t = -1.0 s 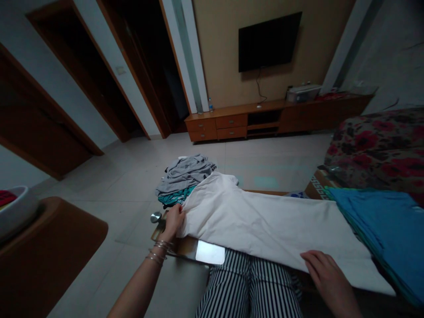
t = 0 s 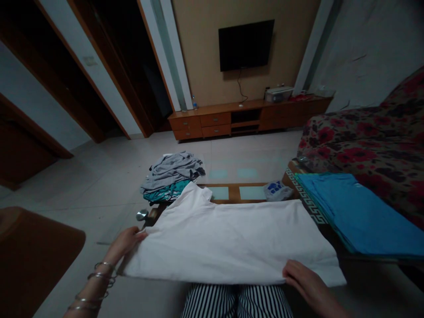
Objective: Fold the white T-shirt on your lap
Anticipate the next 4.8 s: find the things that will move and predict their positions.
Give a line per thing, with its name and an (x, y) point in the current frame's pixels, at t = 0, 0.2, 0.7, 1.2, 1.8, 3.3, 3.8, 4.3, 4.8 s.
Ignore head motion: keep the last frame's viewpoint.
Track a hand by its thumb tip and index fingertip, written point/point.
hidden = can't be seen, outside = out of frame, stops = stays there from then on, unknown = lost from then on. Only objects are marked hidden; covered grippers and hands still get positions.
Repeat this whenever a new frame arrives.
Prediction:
white T-shirt: (229, 243) (234, 245) (230, 245) (231, 240) (237, 241) (230, 235) (230, 236) (231, 234) (230, 232)
left hand: (146, 231)/(141, 234) (153, 232)/(151, 231) (189, 202)/(184, 201) (179, 189)/(178, 184) (215, 204)/(211, 201) (214, 201)/(213, 204) (212, 198)/(211, 200) (210, 207)/(212, 208) (213, 198)/(209, 200)
right hand: (285, 277)/(287, 282) (285, 270)/(285, 274) (294, 210)/(296, 201) (292, 203)/(289, 199) (290, 203)/(286, 198) (301, 200)/(299, 196) (306, 203)/(300, 199) (305, 211)/(303, 211) (300, 196)/(298, 196)

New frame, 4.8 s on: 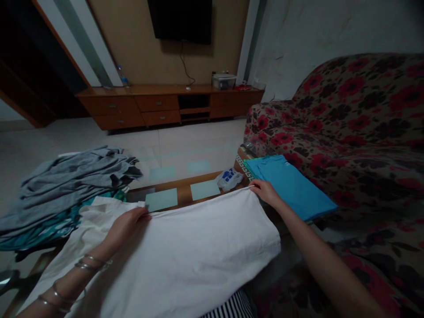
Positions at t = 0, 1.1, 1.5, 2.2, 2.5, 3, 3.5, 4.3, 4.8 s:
white T-shirt: (178, 260) (186, 264) (175, 265) (177, 258) (177, 258) (173, 254) (177, 236) (181, 233) (181, 233)
left hand: (150, 216)/(145, 220) (148, 229)/(151, 230) (145, 227)/(141, 227) (153, 218)/(147, 220) (150, 215)/(147, 218) (137, 212)/(135, 218) (156, 198)/(155, 198) (174, 215)/(174, 200) (169, 230)/(171, 211)
right hand: (250, 188)/(249, 188) (251, 193)/(249, 192) (258, 190)/(256, 188) (249, 190)/(243, 185) (247, 187)/(245, 187) (250, 182)/(248, 184) (241, 169)/(238, 170) (218, 181)/(215, 174) (225, 188)/(222, 179)

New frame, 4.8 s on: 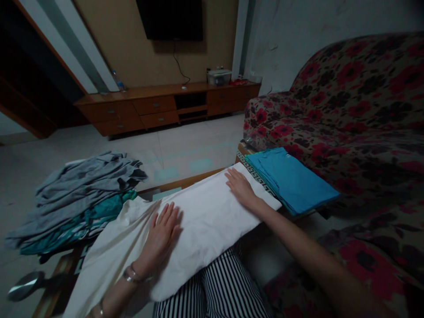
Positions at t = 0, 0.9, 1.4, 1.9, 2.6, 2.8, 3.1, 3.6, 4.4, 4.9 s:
white T-shirt: (189, 230) (194, 238) (190, 248) (173, 251) (184, 237) (184, 236) (182, 236) (182, 237) (184, 255) (190, 254)
left hand: (177, 226)/(178, 209) (76, 281)/(68, 271) (87, 283)/(84, 276) (49, 272)/(60, 271) (66, 261)/(71, 263) (66, 260)/(70, 262) (66, 260)/(70, 263) (64, 258)/(69, 262) (73, 266)/(76, 268) (107, 232)/(102, 236)
right hand: (228, 184)/(224, 175) (137, 219)/(137, 216) (119, 220)/(118, 215) (101, 198)/(98, 196) (132, 198)/(136, 199) (142, 195)/(142, 196) (106, 220)/(105, 214) (141, 189)/(141, 189) (212, 205)/(208, 199) (157, 196)/(162, 198)

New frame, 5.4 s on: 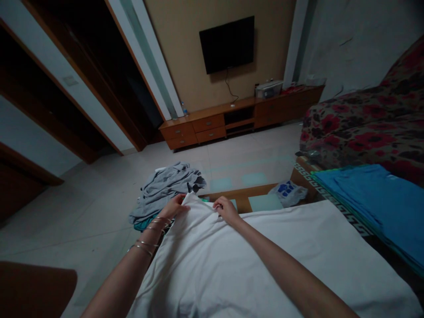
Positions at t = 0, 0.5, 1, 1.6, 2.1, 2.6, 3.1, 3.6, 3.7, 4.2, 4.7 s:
left hand: (190, 207)/(190, 199) (183, 196)/(191, 192) (187, 195)/(187, 194) (194, 197)/(202, 201) (184, 201)/(188, 204) unknown
right hand: (220, 208)/(213, 208) (222, 210)/(212, 208) (221, 208)/(213, 205) (221, 208)/(214, 208) (220, 208)/(214, 210) (216, 207)/(219, 208) (220, 207)/(218, 203) (220, 206)/(218, 203) (219, 206)/(218, 203) (219, 204)/(218, 203) (217, 196)/(217, 195)

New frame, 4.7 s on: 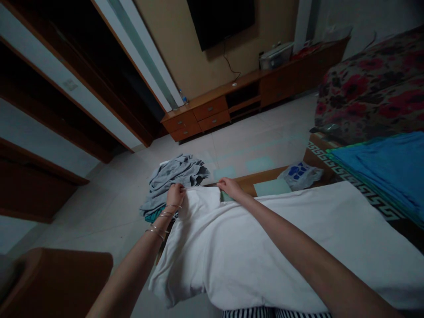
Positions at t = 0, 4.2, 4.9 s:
white T-shirt: (264, 251) (254, 287) (221, 278)
left hand: (182, 191)/(183, 189) (153, 271)/(148, 265) (146, 269)/(145, 267)
right hand: (218, 185)/(219, 185) (293, 246)/(287, 236) (167, 230)/(170, 227)

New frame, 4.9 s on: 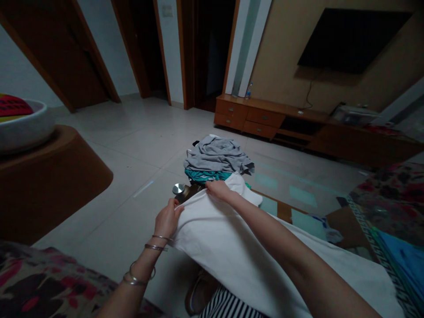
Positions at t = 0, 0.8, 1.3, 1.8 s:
left hand: (182, 207)/(178, 205) (210, 253)/(221, 229) (222, 235)/(228, 226) (235, 233)/(240, 218)
right hand: (209, 190)/(208, 189) (206, 205)/(200, 200) (242, 179)/(239, 176) (237, 178)/(239, 177)

